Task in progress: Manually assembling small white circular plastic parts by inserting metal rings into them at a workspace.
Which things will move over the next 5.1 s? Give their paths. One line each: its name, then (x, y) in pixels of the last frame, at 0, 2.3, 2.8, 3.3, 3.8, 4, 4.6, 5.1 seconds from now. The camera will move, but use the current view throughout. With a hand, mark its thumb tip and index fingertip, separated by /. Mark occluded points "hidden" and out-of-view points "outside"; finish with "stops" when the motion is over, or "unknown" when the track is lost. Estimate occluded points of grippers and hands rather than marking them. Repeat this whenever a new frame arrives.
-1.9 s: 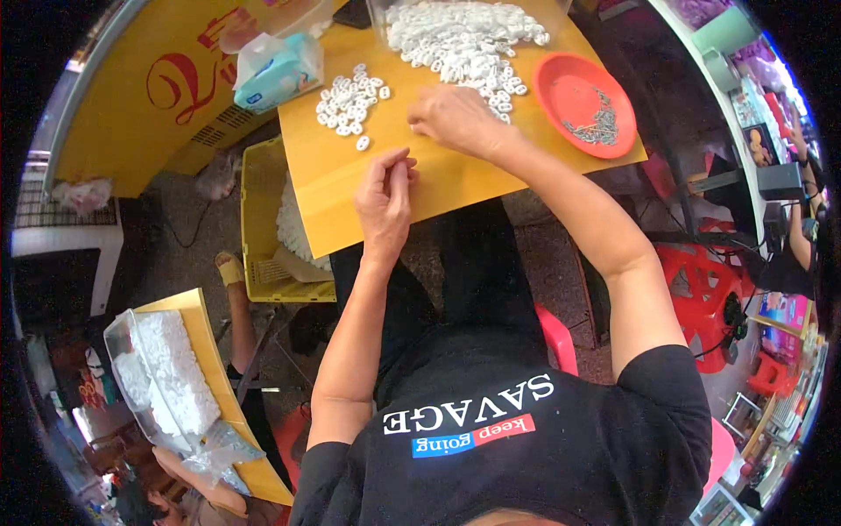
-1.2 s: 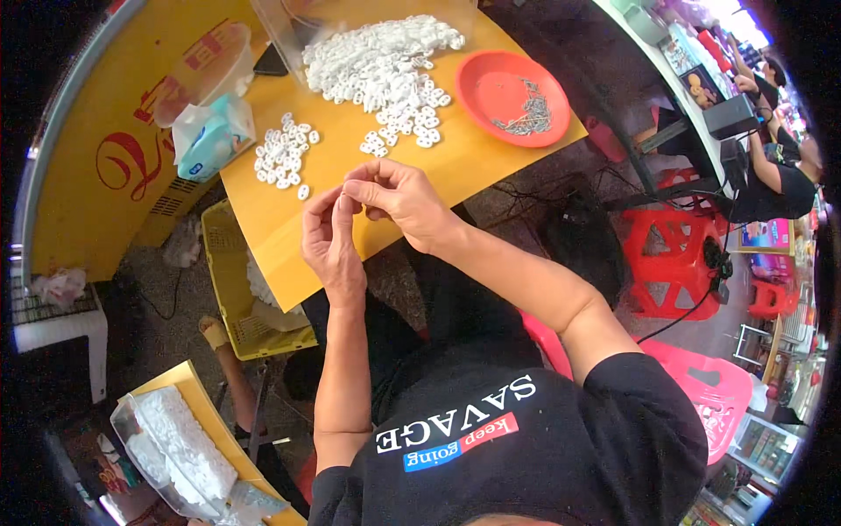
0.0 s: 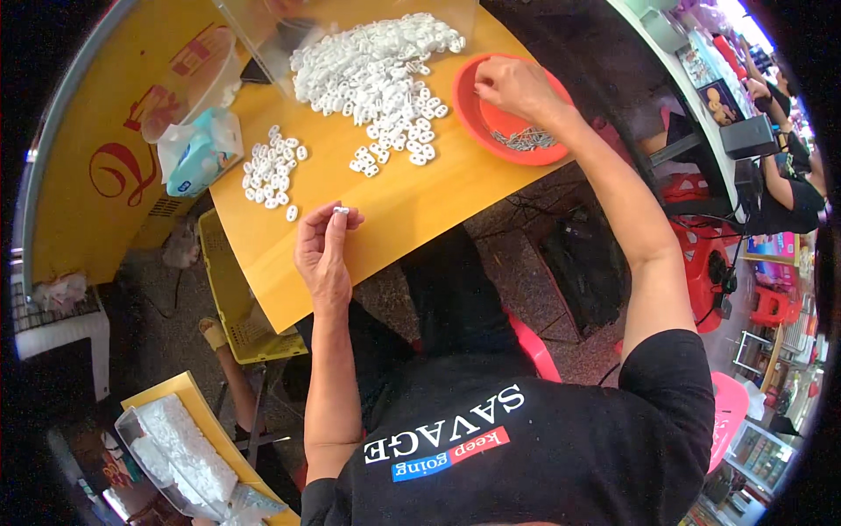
left hand: (338, 215)/(337, 204) (341, 214)/(340, 204) (342, 214)/(341, 204) (343, 210)/(343, 201) (348, 211)/(352, 202) stops
right hand: (481, 81)/(484, 76) (479, 82)/(487, 78) (483, 100)/(489, 94) (486, 91)/(480, 81) (362, 194)/(361, 194) (360, 198)/(360, 200) (356, 202)/(365, 205) (359, 196)/(363, 191)

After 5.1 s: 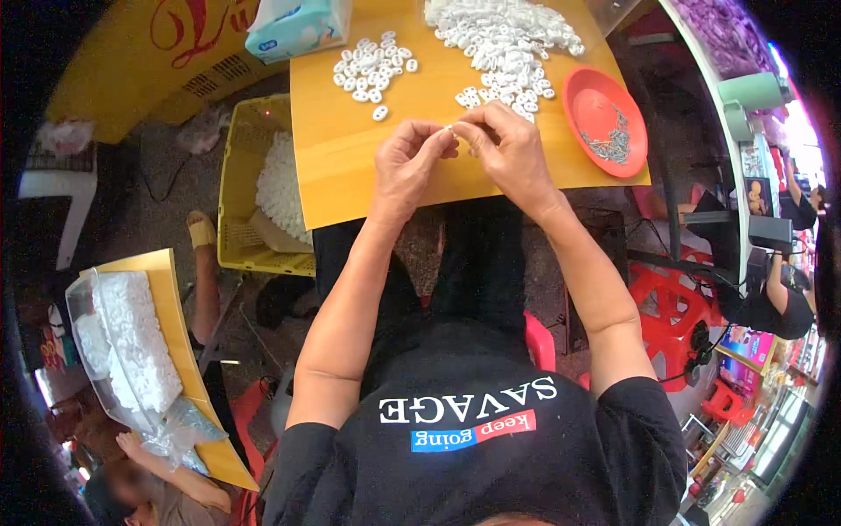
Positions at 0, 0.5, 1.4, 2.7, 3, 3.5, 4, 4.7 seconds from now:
white oval plastic cap: hidden hidden hidden (466, 114) (450, 113) (454, 115) stops
right hand: (464, 124)/(467, 122) (463, 127)/(462, 133) (515, 76)/(509, 69) (473, 117)/(471, 113) (462, 118)/(463, 115) stops

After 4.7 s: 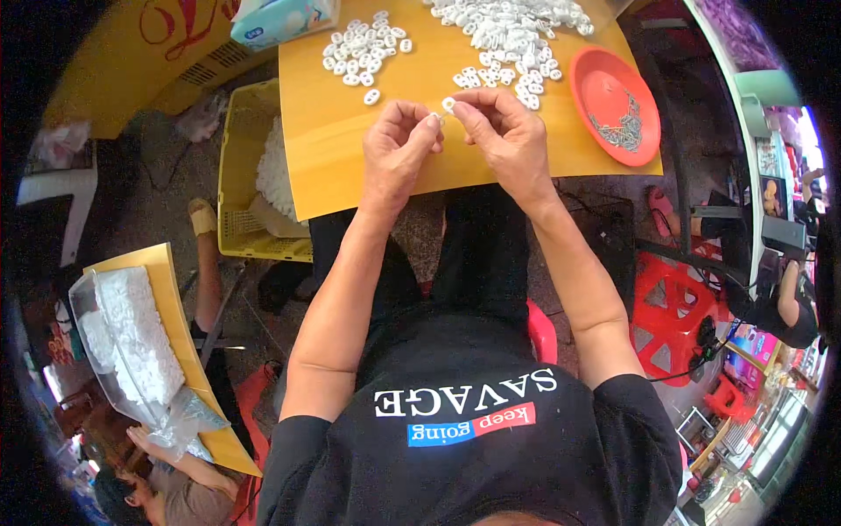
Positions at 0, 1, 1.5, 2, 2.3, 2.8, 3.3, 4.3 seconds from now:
white plastic base piece: (436, 117) hidden hidden (436, 139) (423, 137) (424, 129) (437, 135) (430, 148)
white oval plastic cap: (448, 104) (442, 105) (449, 117) (473, 113) (468, 116) (454, 116) (457, 119) (463, 125)
left hand: (435, 118)/(430, 119) (443, 117)/(443, 119) (451, 130)/(449, 130) (436, 140)/(433, 142) (425, 137)/(420, 137) (423, 128)/(422, 132) (433, 137)/(434, 138) (429, 152)/(429, 156)
right hand: (461, 108)/(460, 104) (454, 109)/(452, 106) (466, 120)/(463, 114) (480, 112)/(483, 108) (476, 117)/(468, 105) (461, 119)/(462, 104) (456, 140)/(457, 130) (477, 122)/(475, 118)

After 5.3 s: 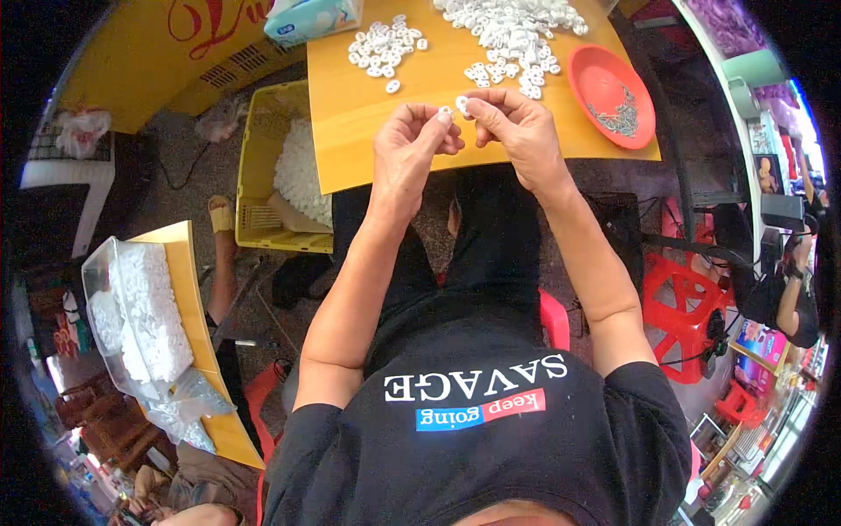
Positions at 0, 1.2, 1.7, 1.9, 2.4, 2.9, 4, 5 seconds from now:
white plastic base piece: (444, 113) (442, 120) (408, 126) (313, 126) hidden hidden hidden hidden
white oval plastic cap: (463, 105) (443, 116) (408, 124) (311, 124) hidden hidden hidden hidden
white plastic base piece: hidden hidden hidden hidden (468, 72) (467, 68) (462, 93) (456, 108)
left hand: (445, 114)/(445, 117) (440, 121)/(446, 114) (407, 125)/(421, 116) (329, 124)/(325, 113) (364, 127)/(352, 105) (439, 97)/(441, 89) (459, 96)/(456, 91) (451, 112)/(451, 107)
right hand: (472, 105)/(465, 101) (457, 119)/(451, 93) (431, 124)/(428, 89) (461, 95)/(455, 83) (473, 70)/(474, 66) (475, 71)/(468, 79) (474, 97)/(467, 95) (472, 108)/(473, 108)

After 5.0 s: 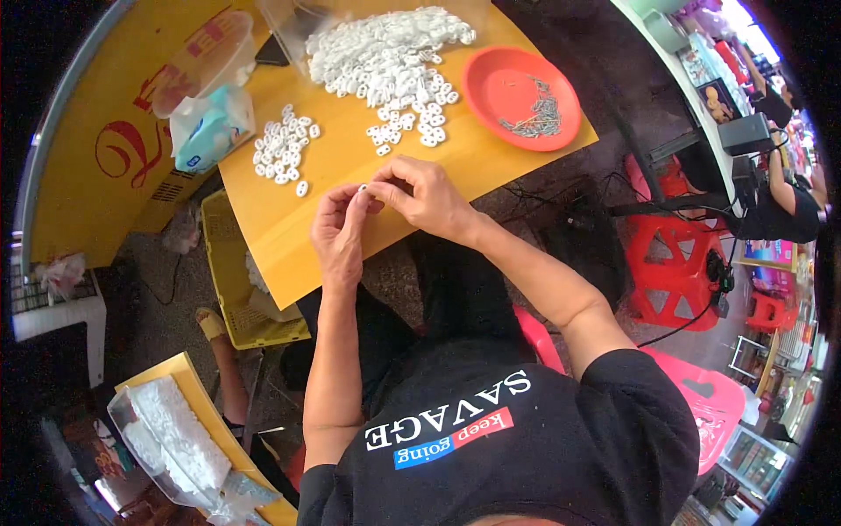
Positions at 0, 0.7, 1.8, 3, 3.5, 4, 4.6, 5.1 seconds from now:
right hand: (378, 184)/(380, 181) (519, 83)/(517, 78) (371, 171)/(370, 173) (373, 174)/(380, 171) (371, 176)/(377, 171) (377, 173)/(381, 168) (370, 177)/(379, 175) (366, 176)/(375, 174)

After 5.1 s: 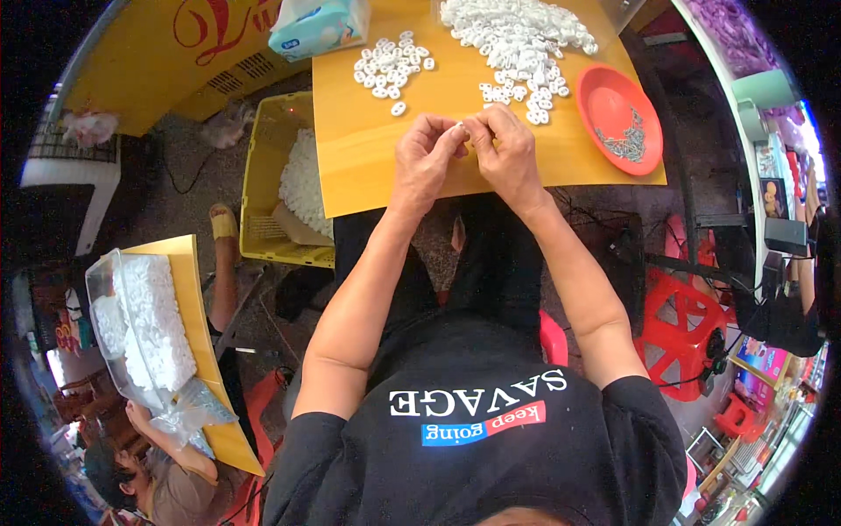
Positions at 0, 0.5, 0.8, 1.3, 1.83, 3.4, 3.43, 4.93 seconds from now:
white plastic base piece: (460, 125) (448, 130) (407, 147) (394, 146) (430, 134) (456, 135) (457, 134) hidden
white oval plastic cap: (398, 108) (398, 108) (398, 108) (402, 116) (444, 125) (459, 135) (459, 134) hidden
left hand: (460, 128)/(457, 128) (447, 133)/(446, 132) (407, 151)/(407, 148) (393, 147)/(394, 147) (427, 137)/(428, 137) (456, 139)/(455, 141) (456, 140)/(454, 141) (359, 146)/(351, 128)
right hand: (470, 123)/(478, 126) (467, 93)/(464, 95) (405, 105)/(403, 94) (413, 115)/(416, 107) (457, 121)/(442, 118) (468, 137)/(459, 125) (468, 137)/(459, 125) (489, 108)/(494, 104)

